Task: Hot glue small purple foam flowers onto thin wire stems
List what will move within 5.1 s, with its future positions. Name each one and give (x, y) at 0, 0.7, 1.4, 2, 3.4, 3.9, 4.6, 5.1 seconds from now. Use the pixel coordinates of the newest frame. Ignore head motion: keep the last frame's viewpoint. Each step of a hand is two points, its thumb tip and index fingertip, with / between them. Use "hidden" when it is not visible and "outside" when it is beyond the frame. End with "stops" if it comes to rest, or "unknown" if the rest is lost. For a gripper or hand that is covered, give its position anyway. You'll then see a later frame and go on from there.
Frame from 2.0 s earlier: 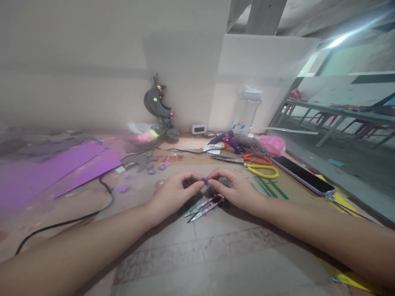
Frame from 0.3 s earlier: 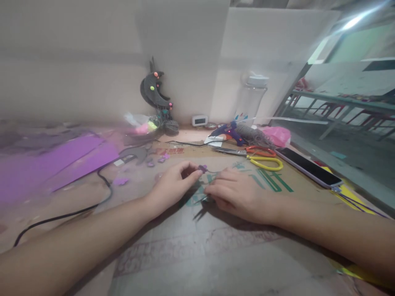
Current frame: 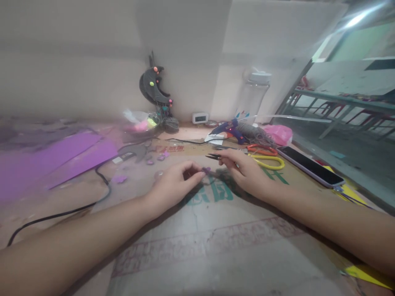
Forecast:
pink thread snips: (219, 157) (212, 168) (212, 170) (205, 197) (211, 201) stops
small purple foam flower: (207, 171) (205, 171) (206, 172) (201, 164) (207, 170) stops
left hand: (205, 173)/(202, 178) (202, 174)/(202, 178) (203, 176)/(203, 179) (200, 167)/(198, 170) (205, 175)/(203, 177) (205, 175)/(203, 178) (206, 175)/(203, 179) (207, 172)/(205, 179)
right hand: (226, 158)/(213, 153) (216, 167)/(207, 165) (216, 169)/(207, 167) (213, 195)/(206, 190) (209, 172)/(210, 176) (209, 175)/(210, 179) stops

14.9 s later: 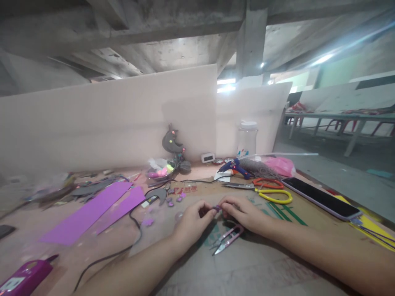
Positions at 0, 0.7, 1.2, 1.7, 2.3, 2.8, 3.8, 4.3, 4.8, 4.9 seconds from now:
right hand: (221, 206)/(221, 214) (220, 207)/(219, 213) (219, 213)/(219, 216) (221, 207)/(214, 204) (220, 209)/(219, 214) (221, 207)/(221, 209) (223, 200)/(224, 205) (243, 171)/(245, 170) (233, 172)/(236, 168) (231, 169)/(236, 168)

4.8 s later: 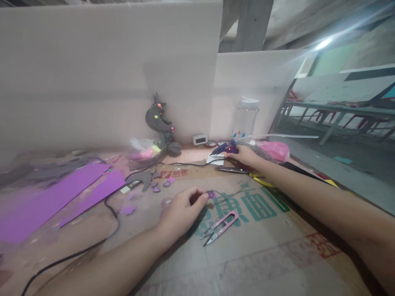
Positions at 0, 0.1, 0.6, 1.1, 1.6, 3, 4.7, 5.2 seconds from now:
blue hot glue gun: (226, 148) (226, 146) (240, 168) (243, 195) (240, 193) (242, 193) (231, 142) (224, 148)
right hand: (227, 155)/(230, 152) (225, 152)/(230, 151) (238, 178)/(236, 180) (236, 203)/(239, 201) (234, 202)/(238, 203) (235, 201)/(239, 203) (228, 149)/(233, 150) (223, 154)/(228, 153)

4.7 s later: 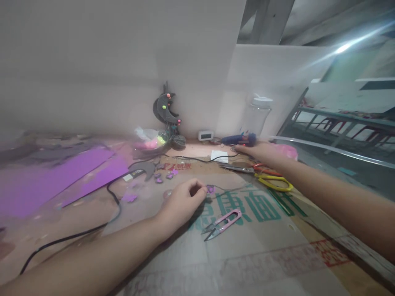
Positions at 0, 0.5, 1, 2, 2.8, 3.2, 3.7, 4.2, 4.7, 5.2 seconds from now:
small purple foam flower: (210, 189) (211, 190) (212, 189) (214, 189) (215, 193) (215, 192) (215, 190) (221, 181) (230, 175) (233, 166)
blue hot glue gun: (239, 140) (230, 146) (233, 148) stops
left hand: (206, 188)/(204, 196) (206, 189)/(205, 196) (207, 188)/(206, 196) (207, 190)/(206, 197) (212, 190)/(210, 196) (211, 190)/(210, 197) (204, 181)/(208, 189) (206, 184)/(205, 189) (203, 185)/(205, 184) (207, 189)/(207, 186)
right hand: (235, 147)/(240, 149) (229, 152)/(233, 152) (223, 179)/(219, 171) (214, 196)/(220, 199) (215, 199)/(216, 202) (215, 198)/(216, 203) (215, 195)/(215, 199) (222, 186)/(220, 188) (231, 177)/(230, 180) (234, 168)/(235, 174)

